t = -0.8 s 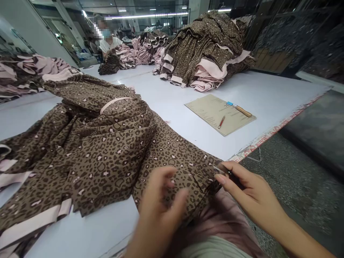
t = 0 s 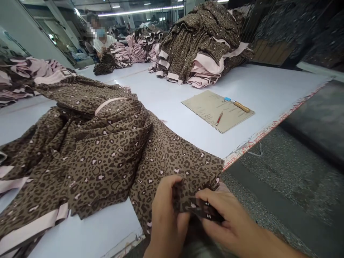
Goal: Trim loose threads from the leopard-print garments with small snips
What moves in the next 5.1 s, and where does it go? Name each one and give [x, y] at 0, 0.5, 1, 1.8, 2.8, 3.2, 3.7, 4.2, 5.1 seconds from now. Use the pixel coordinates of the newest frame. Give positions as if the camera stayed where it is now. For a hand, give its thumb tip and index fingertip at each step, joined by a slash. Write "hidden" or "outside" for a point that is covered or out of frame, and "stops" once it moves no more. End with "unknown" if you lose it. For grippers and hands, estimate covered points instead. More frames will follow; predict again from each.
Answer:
small black thread snips: [209, 212] [211, 224] [208, 220] [206, 223] [203, 209] [200, 210] [197, 211] [198, 213] [233, 177]
leopard-print garment: [171, 166] [169, 173] [169, 173] [169, 173] [168, 170] [167, 170] [166, 170] [167, 170] [169, 164]
left hand: [182, 204]/[185, 185] [185, 213]/[184, 199] [185, 214]/[184, 202] [184, 214]/[184, 203] [170, 194]/[168, 219] [169, 193]/[164, 221] [171, 194]/[166, 223] [172, 196]/[166, 223] [195, 182]/[199, 188]
right hand: [204, 211]/[203, 218] [198, 224]/[197, 223] [199, 220]/[197, 223] [196, 224]/[196, 230] [189, 213]/[198, 217] [187, 215]/[196, 220] [187, 213]/[197, 224] [186, 215]/[198, 223] [222, 176]/[222, 183]

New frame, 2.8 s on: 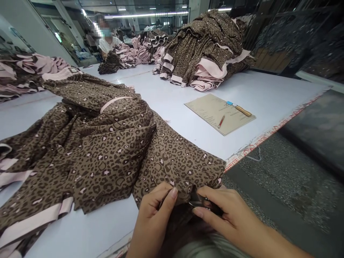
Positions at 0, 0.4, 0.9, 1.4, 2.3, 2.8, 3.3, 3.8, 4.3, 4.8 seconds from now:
small black thread snips: [207, 205] [204, 206] [201, 207] [202, 209] [237, 175] [208, 200] [204, 213] [209, 213] stops
left hand: [177, 188]/[174, 213] [175, 188]/[170, 214] [177, 189]/[172, 216] [179, 191]/[172, 217] [199, 181]/[203, 186] [176, 204]/[180, 191] [178, 208]/[183, 199] [180, 206]/[185, 201] [178, 207]/[181, 201] [181, 208]/[185, 202]
right hand: [194, 208]/[202, 213] [192, 210]/[200, 215] [191, 208]/[201, 219] [191, 210]/[202, 219] [226, 174]/[225, 181] [201, 200]/[196, 200] [194, 218]/[189, 206] [198, 213]/[197, 215] [198, 215]/[196, 221] [195, 217]/[195, 216]

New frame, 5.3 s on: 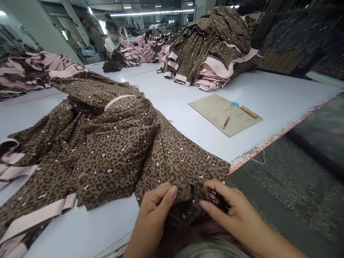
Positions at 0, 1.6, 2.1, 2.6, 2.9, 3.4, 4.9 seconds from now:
small black thread snips: [217, 200] [237, 171] [212, 208] [215, 222] [214, 225] [213, 226] [204, 208]
leopard-print garment: [175, 168] [117, 168] stops
leopard-print garment: hidden [178, 161] [178, 169] [179, 166] [178, 172] [177, 173] [176, 170]
left hand: [177, 186]/[170, 211] [211, 200]/[205, 182] [197, 207]/[190, 212] [179, 213]/[184, 185] [184, 218]/[194, 205] [188, 215]/[192, 204] [180, 192]/[174, 218]
right hand: [200, 198]/[202, 199] [227, 172]/[224, 174] [200, 216]/[200, 210] [213, 225]/[205, 225] [203, 228]/[201, 223] [203, 227]/[200, 225] [196, 212]/[201, 217]

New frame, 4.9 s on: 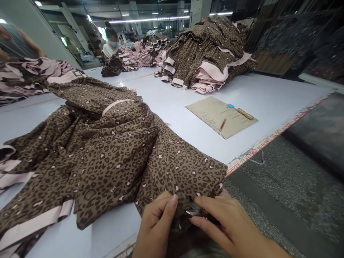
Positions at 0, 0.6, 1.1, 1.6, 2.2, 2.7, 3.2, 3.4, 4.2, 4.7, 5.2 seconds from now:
small black thread snips: [202, 212] [203, 213] [206, 215] [205, 213] [221, 194] [238, 182] [218, 196] [217, 208] [213, 217] [213, 223] [209, 220]
leopard-print garment: [174, 173] [174, 174] [174, 174] [174, 174] [174, 170] [176, 165] [177, 170] [176, 170] [175, 172] stops
left hand: [178, 196]/[172, 222] [178, 196]/[175, 224] [178, 196]/[175, 224] [176, 191]/[181, 215] [170, 195]/[181, 196] [206, 183]/[209, 189] [186, 208]/[188, 202] [184, 207]/[187, 196] [188, 210]/[191, 203] [185, 213]/[194, 209] [184, 216]/[193, 215]
right hand: [193, 216]/[199, 221] [193, 216]/[197, 218] [194, 218]/[200, 223] [195, 217]/[198, 219] [208, 193]/[208, 197] [225, 180]/[226, 188] [212, 199]/[208, 196] [210, 205]/[210, 209] [201, 218]/[204, 225] [204, 226]/[208, 238] [200, 222]/[202, 229]

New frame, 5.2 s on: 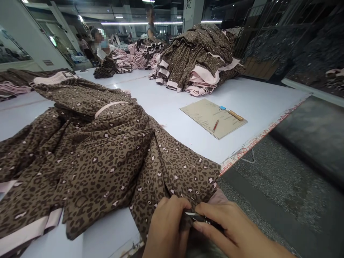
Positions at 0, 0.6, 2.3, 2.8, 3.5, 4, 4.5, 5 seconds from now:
small black thread snips: [204, 220] [211, 195] [236, 171] [232, 177] [215, 197] [216, 216] [212, 211] [217, 186]
leopard-print garment: [169, 176] [169, 173] [111, 179] stops
leopard-print garment: hidden hidden [183, 167] [173, 174] [175, 170] stops
left hand: [180, 218]/[189, 216] [172, 190]/[169, 212] [194, 197]/[189, 178] [183, 216]/[181, 223] [190, 198]/[191, 196] [186, 214]/[192, 194] [187, 210]/[191, 195] [180, 191]/[180, 210]
right hand: [196, 222]/[198, 229] [197, 195]/[197, 194] [225, 172]/[225, 174] [220, 176]/[221, 177] [205, 197]/[203, 199] [203, 219]/[204, 220] [201, 211]/[205, 224] [205, 186]/[204, 189]

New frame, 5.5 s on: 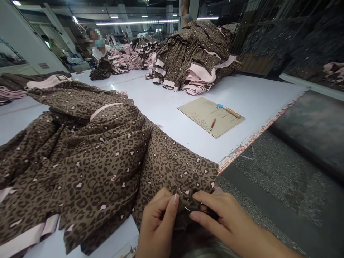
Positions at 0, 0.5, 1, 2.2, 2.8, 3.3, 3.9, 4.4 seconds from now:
small black thread snips: [203, 209] [204, 210] [231, 177] [212, 199] [205, 216] [201, 217] [201, 219] [210, 205]
leopard-print garment: [169, 172] [169, 172] [173, 165] [172, 169] [170, 174] stops
left hand: [177, 196]/[174, 223] [179, 197]/[178, 224] [175, 189]/[186, 204] [176, 202]/[176, 204] [177, 211]/[180, 199] [179, 210]/[181, 202] [178, 212]/[178, 203] [170, 191]/[167, 215]
right hand: [190, 210]/[199, 218] [192, 212]/[204, 222] [217, 177]/[215, 182] [195, 204]/[196, 198] [196, 221]/[197, 225] [189, 217]/[195, 225] [188, 225]/[188, 218] [193, 205]/[195, 209]

